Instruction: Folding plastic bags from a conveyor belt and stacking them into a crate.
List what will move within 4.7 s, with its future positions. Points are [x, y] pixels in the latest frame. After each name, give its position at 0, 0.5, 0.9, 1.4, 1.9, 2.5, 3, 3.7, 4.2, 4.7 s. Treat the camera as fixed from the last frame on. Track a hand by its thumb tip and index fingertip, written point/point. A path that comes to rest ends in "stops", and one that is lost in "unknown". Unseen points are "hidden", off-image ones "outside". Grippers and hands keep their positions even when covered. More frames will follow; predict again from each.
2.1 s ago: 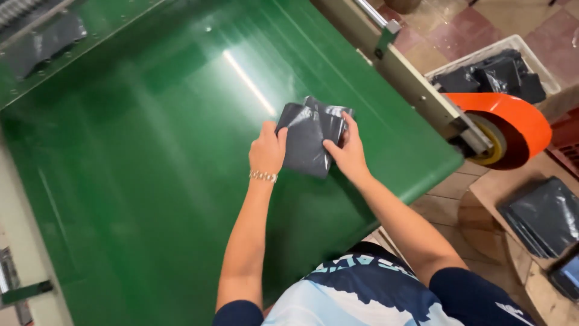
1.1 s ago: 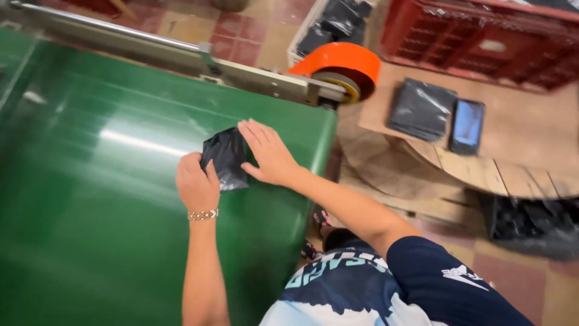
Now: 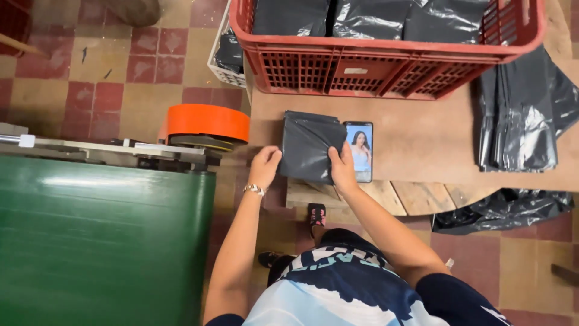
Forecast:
small bundle of folded black bags: [310, 149] [308, 137] [310, 140] [311, 141] [311, 140] [312, 139] [310, 19] [283, 10] [278, 11] [288, 5]
stack of folded black bags: [311, 144] [311, 144] [311, 144] [311, 144] [311, 144] [312, 144] [309, 28] [284, 16] [280, 16] [291, 9]
left hand: [280, 151]/[279, 149] [277, 145]/[275, 142] [276, 149]/[276, 146] [278, 151]/[278, 145] [280, 150]/[277, 143] [306, 132]/[288, 122] [264, 82]/[238, 60] [233, 183]/[231, 176] unknown
right hand: [327, 145]/[341, 134] [298, 152]/[301, 128] [281, 145]/[281, 122] [282, 145]/[281, 122] [286, 143]/[282, 120] [316, 137]/[342, 106] [313, 36]/[336, 13] [286, 26]/[314, 17] [286, 34]/[266, 4] [279, 21]/outside

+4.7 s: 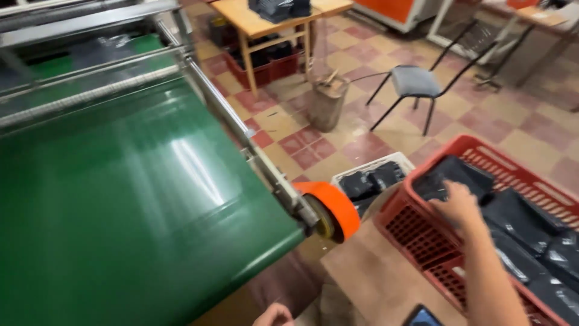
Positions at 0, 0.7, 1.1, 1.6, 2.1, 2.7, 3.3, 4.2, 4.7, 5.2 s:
black plastic bag: hidden outside outside outside outside [105, 180] [151, 177] [140, 185] [149, 189] [163, 190]
left hand: [292, 320]/[288, 323] outside outside outside [171, 322]/[178, 310] [139, 232]/[137, 232] [135, 191]/[129, 194] [116, 217]/[147, 214] [165, 252]/[151, 246] [176, 196]/[178, 216]
right hand: [431, 202]/[444, 180] [225, 302]/[225, 285] [188, 309]/[193, 289] [233, 233]/[252, 219] [243, 254]/[262, 268] [225, 169]/[220, 185] [201, 169]/[217, 154] [225, 192]/[215, 191] [231, 200]/[223, 197] [190, 239]/[181, 233]

